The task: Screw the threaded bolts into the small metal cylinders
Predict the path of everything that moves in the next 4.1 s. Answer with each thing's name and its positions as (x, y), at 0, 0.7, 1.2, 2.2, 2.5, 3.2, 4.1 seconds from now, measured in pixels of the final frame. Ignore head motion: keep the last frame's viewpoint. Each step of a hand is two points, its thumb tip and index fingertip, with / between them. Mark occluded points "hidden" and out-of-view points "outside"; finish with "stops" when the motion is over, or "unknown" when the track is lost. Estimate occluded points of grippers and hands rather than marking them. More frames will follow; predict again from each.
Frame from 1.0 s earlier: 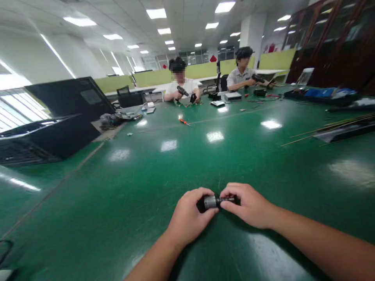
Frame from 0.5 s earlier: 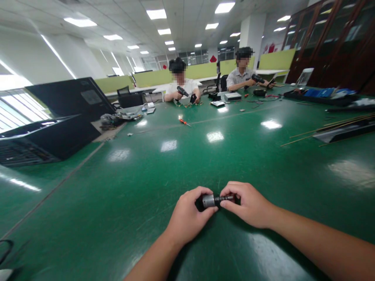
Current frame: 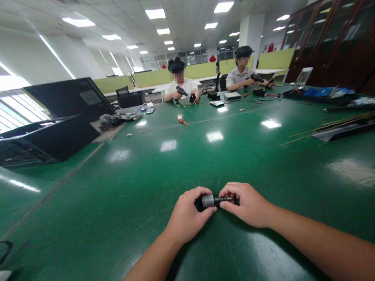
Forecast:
right hand: (223, 204)/(221, 204) (223, 206)/(222, 205) (220, 200)/(223, 204) (222, 194)/(235, 209) (220, 197)/(236, 209) (220, 202)/(232, 211) (225, 185)/(233, 199)

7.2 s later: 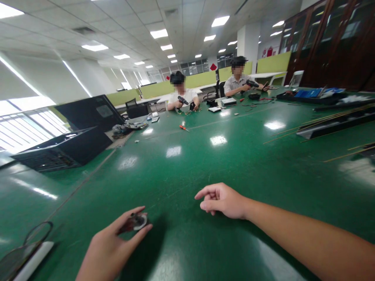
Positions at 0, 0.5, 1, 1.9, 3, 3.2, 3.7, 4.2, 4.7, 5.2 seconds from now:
small metal cylinder with shaft: (139, 222) (197, 196) stops
left hand: (158, 222)/(154, 206) (204, 199)/(205, 186) (202, 202)/(201, 192) (203, 201)/(202, 192) stops
right hand: (200, 210)/(196, 202) (212, 196)/(206, 187) (209, 197)/(208, 197) (208, 195)/(210, 197) (207, 198)/(210, 200) stops

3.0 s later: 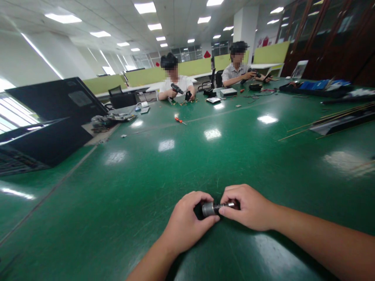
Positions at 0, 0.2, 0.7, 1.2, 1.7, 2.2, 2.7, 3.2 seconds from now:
right hand: (221, 212)/(224, 214) (221, 212)/(224, 212) (221, 213)/(224, 212) (221, 213)/(224, 212) (223, 213)/(224, 211) (223, 213)/(225, 211) (222, 211)/(222, 210) (224, 208)/(222, 206)

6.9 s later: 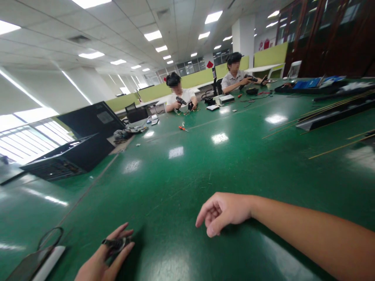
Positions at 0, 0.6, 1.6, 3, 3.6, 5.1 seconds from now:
small metal cylinder with shaft: (118, 245) (201, 183) (204, 185) stops
small metal coil spring: hidden (209, 181) (213, 183) (214, 184) stops
left hand: (140, 235)/(137, 217) (207, 186)/(207, 178) (209, 189)/(209, 180) (210, 191)/(211, 182) stops
right hand: (210, 242)/(198, 229) (220, 185)/(210, 173) (213, 187)/(210, 185) (213, 187)/(212, 187) stops

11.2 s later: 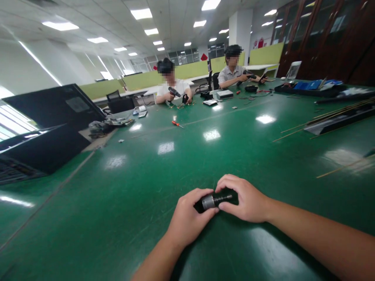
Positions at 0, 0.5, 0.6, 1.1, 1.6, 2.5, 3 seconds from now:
small metal cylinder with shaft: (208, 202) (206, 201) (206, 201) (206, 201) (205, 202) (204, 201) (198, 196)
small metal coil spring: (220, 199) (219, 197) (218, 198) (220, 197) (221, 197) (223, 195) (228, 182)
left hand: (216, 209)/(215, 195) (213, 207)/(212, 196) (213, 207)/(212, 195) (214, 208)/(213, 196) (213, 208)/(211, 196) (213, 207)/(211, 195) (207, 201)/(203, 190)
right hand: (221, 208)/(217, 197) (219, 203)/(219, 199) (219, 202)/(219, 199) (220, 202)/(221, 200) (220, 201)/(221, 199) (222, 196)/(226, 200) (226, 176)/(235, 192)

